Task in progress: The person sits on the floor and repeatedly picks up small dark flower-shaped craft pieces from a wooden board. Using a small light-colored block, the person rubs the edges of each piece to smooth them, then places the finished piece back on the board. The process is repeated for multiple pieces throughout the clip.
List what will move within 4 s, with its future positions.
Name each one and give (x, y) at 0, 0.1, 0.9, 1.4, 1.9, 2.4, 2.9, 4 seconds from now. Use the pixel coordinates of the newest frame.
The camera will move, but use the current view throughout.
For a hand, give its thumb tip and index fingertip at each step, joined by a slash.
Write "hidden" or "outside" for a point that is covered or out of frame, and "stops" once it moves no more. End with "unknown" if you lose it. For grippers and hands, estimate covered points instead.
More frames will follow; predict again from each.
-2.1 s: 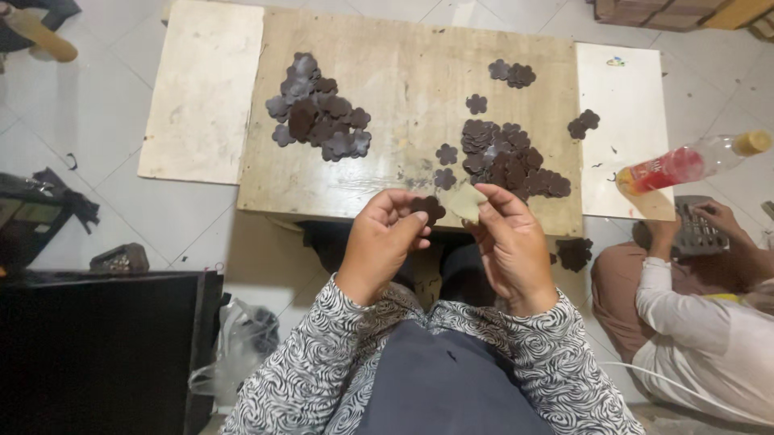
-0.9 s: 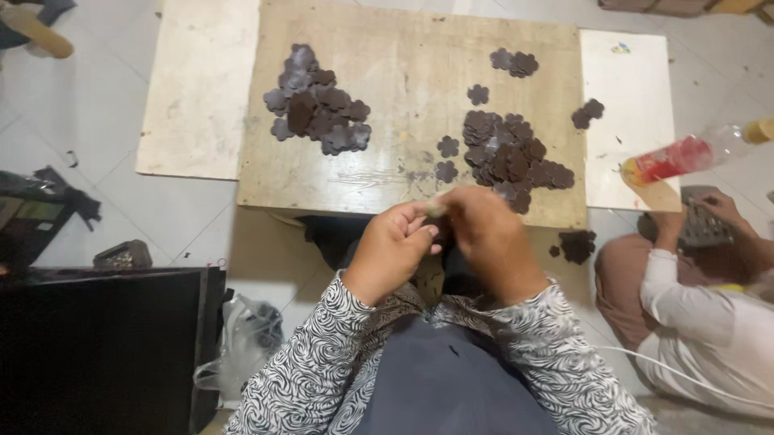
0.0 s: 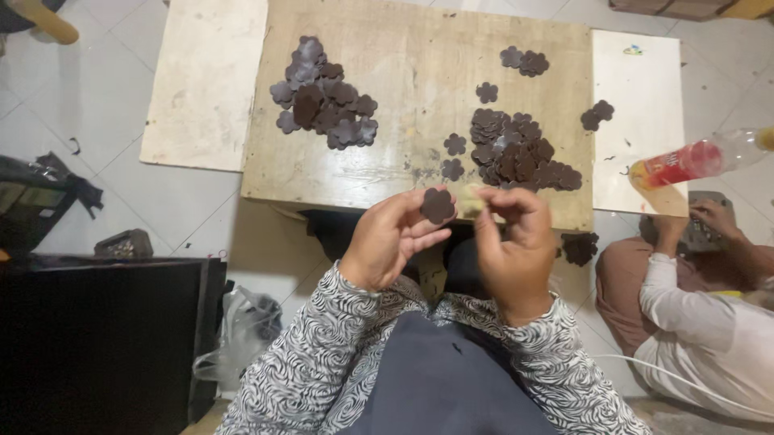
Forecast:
small pale yellow block: (470, 202) (445, 210) (435, 211) (447, 203) (459, 195) (443, 204) hidden (469, 203)
dark brown flower-shaped piece: (438, 205) (434, 199) (430, 198) (439, 217) (437, 205) (431, 191) hidden (443, 210)
left hand: (412, 201)/(441, 194) (421, 199)/(445, 190) (409, 199)/(439, 185) (432, 215)/(450, 199) (423, 209)/(441, 193) (424, 198)/(441, 177) (438, 206)/(456, 197) (446, 217)/(449, 187)
right hand: (477, 211)/(492, 198) (460, 220)/(470, 206) (444, 224)/(441, 208) (452, 207)/(447, 195) (470, 199)/(467, 187) (452, 221)/(451, 212) (450, 211)/(452, 199) (467, 211)/(472, 195)

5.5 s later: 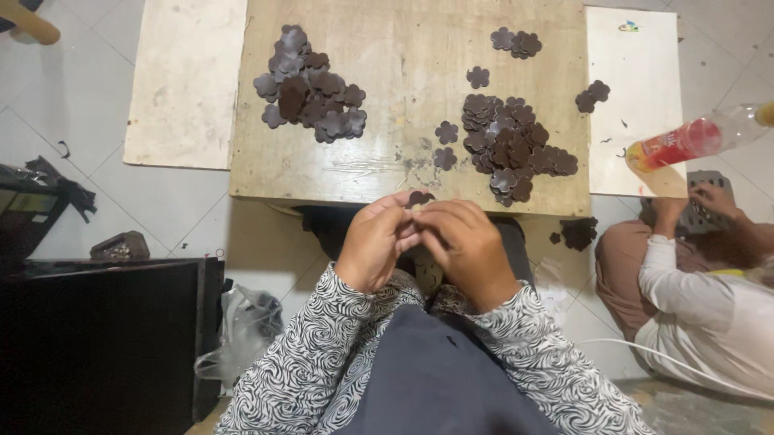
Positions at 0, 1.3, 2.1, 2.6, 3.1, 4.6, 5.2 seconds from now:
small pale yellow block: (418, 209) hidden hidden (492, 189) (497, 208) (518, 214) (530, 216)
dark brown flower-shaped piece: (420, 201) (339, 122) stops
left hand: (405, 205)/(424, 194) (550, 282)/(552, 268) (559, 329)/(569, 317) (486, 268)/(482, 261) (444, 176)/(423, 153) (455, 161)/(447, 133) (454, 164)/(446, 136)
right hand: (424, 231)/(423, 216) (425, 161)/(417, 138) (388, 170)/(380, 162) (487, 192)/(494, 178) (505, 206)/(521, 192) (527, 206)/(543, 192) (541, 213)/(538, 203)

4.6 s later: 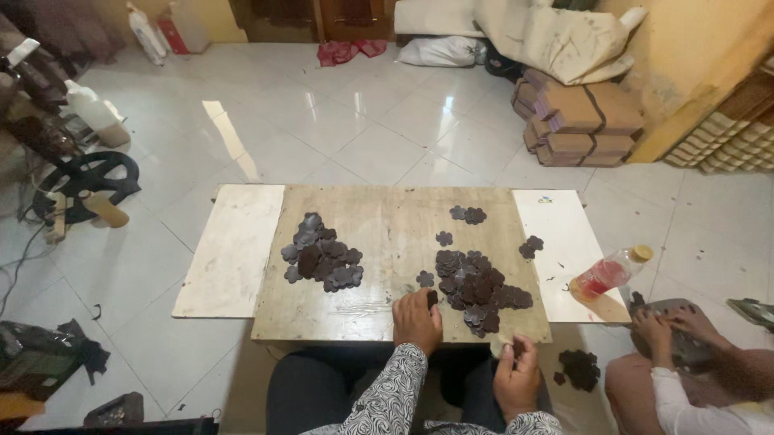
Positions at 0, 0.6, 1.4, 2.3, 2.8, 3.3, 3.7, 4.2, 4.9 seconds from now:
small pale yellow block: (499, 346) (510, 347) (460, 267) (425, 298) (414, 314) (414, 317) (415, 316) (440, 300) (431, 298)
dark brown flower-shaped piece: (432, 298) (433, 300) (427, 294) (420, 312) (412, 307) (405, 301) (405, 301) (407, 309) (406, 308)
left hand: (438, 302)/(428, 280) (438, 304)/(428, 281) (425, 304)/(427, 283) (423, 320)/(434, 297) (421, 324)/(430, 295) (395, 307)/(412, 294) (398, 304)/(415, 291) (396, 311)/(411, 300) (399, 309)/(414, 298)
right hand: (506, 338)/(516, 324) (518, 343)/(514, 334) (461, 283)/(467, 260) (434, 306)/(437, 297) (433, 318)/(433, 310) (425, 320)/(428, 313) (428, 324)/(433, 315) (444, 311)/(455, 299) (434, 312)/(448, 300)

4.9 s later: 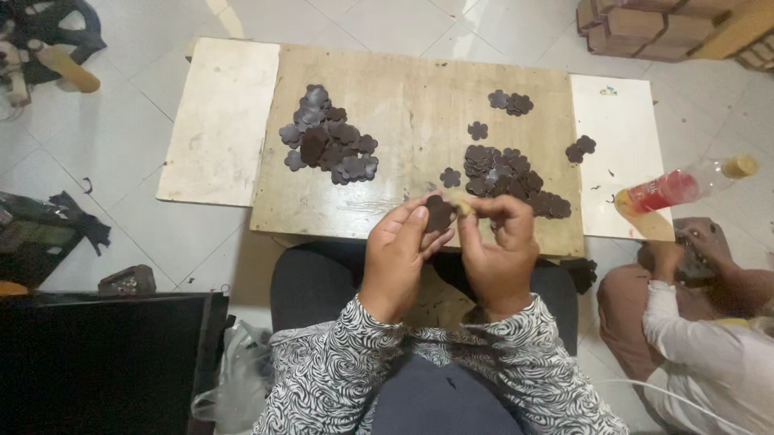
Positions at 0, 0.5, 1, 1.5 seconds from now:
small pale yellow block: (461, 202) (441, 215) (470, 208) (452, 221)
left hand: (420, 211)/(438, 199) (435, 214)/(456, 203) (434, 224)/(435, 199) (439, 226)/(446, 216)
right hand: (461, 218)/(481, 206) (458, 219)/(473, 208) (488, 211)/(490, 195) (458, 227)/(456, 213)

